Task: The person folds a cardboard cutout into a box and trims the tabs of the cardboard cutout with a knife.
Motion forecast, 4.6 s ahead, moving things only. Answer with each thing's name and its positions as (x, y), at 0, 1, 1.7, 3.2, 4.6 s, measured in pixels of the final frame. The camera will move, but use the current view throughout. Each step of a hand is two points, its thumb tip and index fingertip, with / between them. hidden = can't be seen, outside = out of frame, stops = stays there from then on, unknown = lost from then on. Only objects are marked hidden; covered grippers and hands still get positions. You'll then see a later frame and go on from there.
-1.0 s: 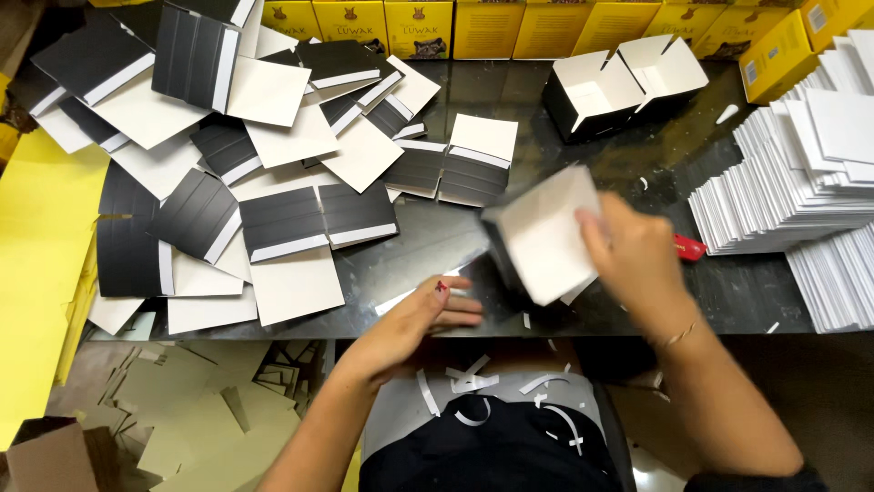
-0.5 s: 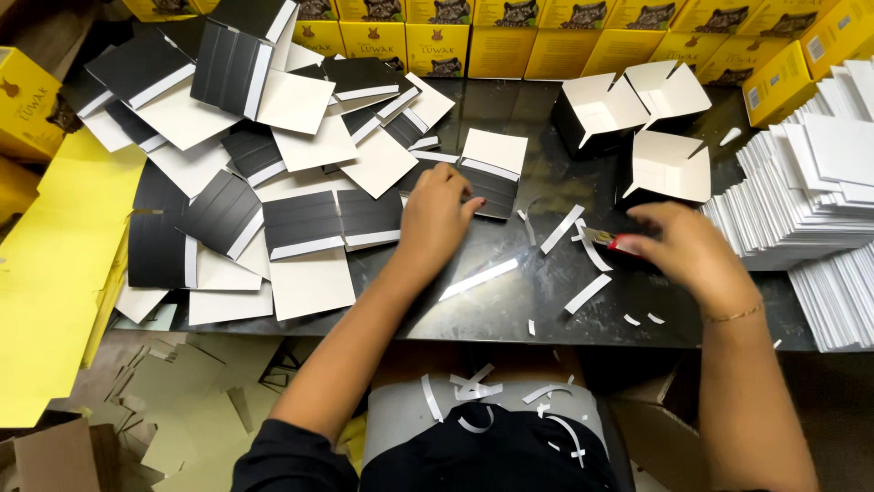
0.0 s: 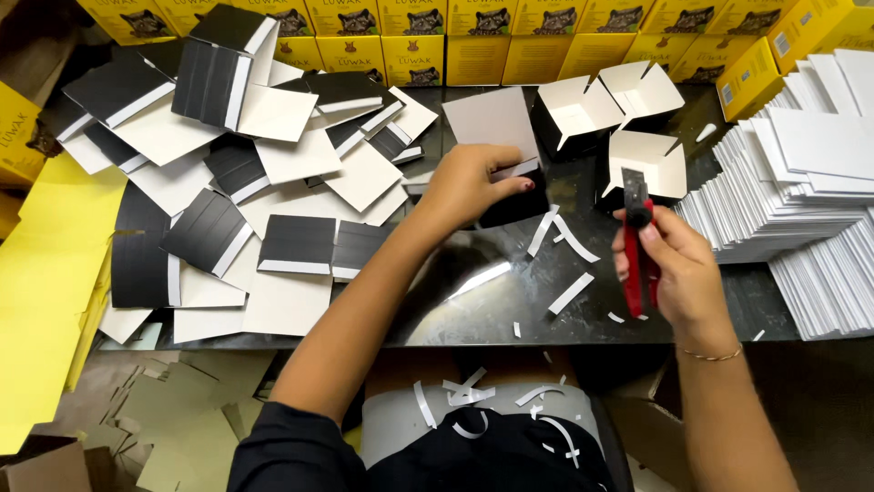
red utility knife: (638, 246) (565, 290) (623, 323) (647, 306) (630, 319)
black cardboard cutout with gold lettering: (497, 161) (469, 268) (463, 289) (476, 297) (464, 281)
left hand: (519, 197)/(497, 184) (461, 285)/(464, 266) (480, 312)/(492, 280) (504, 346)/(506, 286) (477, 313)/(493, 292)
right hand: (636, 231)/(618, 215) (563, 256)/(541, 270) (507, 288)/(528, 308) (508, 290)/(546, 301) (509, 282)/(532, 308)

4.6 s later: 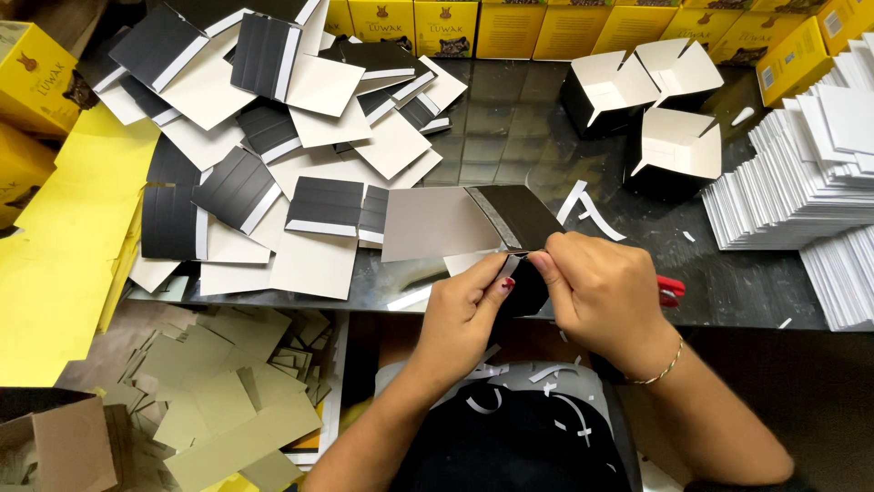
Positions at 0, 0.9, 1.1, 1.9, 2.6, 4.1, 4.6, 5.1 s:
red utility knife: (664, 288) (642, 279) (640, 280) (649, 261) (706, 241) (654, 215) stops
black cardboard cutout with gold lettering: (494, 243) (501, 253) (495, 248) (497, 240) (491, 213) (512, 221) stops
left hand: (503, 280)/(520, 259) (479, 266)/(491, 237) (483, 271)/(494, 242) (488, 272)/(505, 248) (496, 270)/(503, 263) (478, 262)/(492, 232) (496, 271)/(484, 235) (492, 256)/(476, 235)
right hand: (540, 247)/(560, 276) (503, 289)/(526, 281) (511, 252)/(537, 257) (512, 252)/(546, 261) (603, 219)/(624, 224) (537, 235)/(537, 236) (547, 277)/(542, 243) (536, 254)/(544, 245)

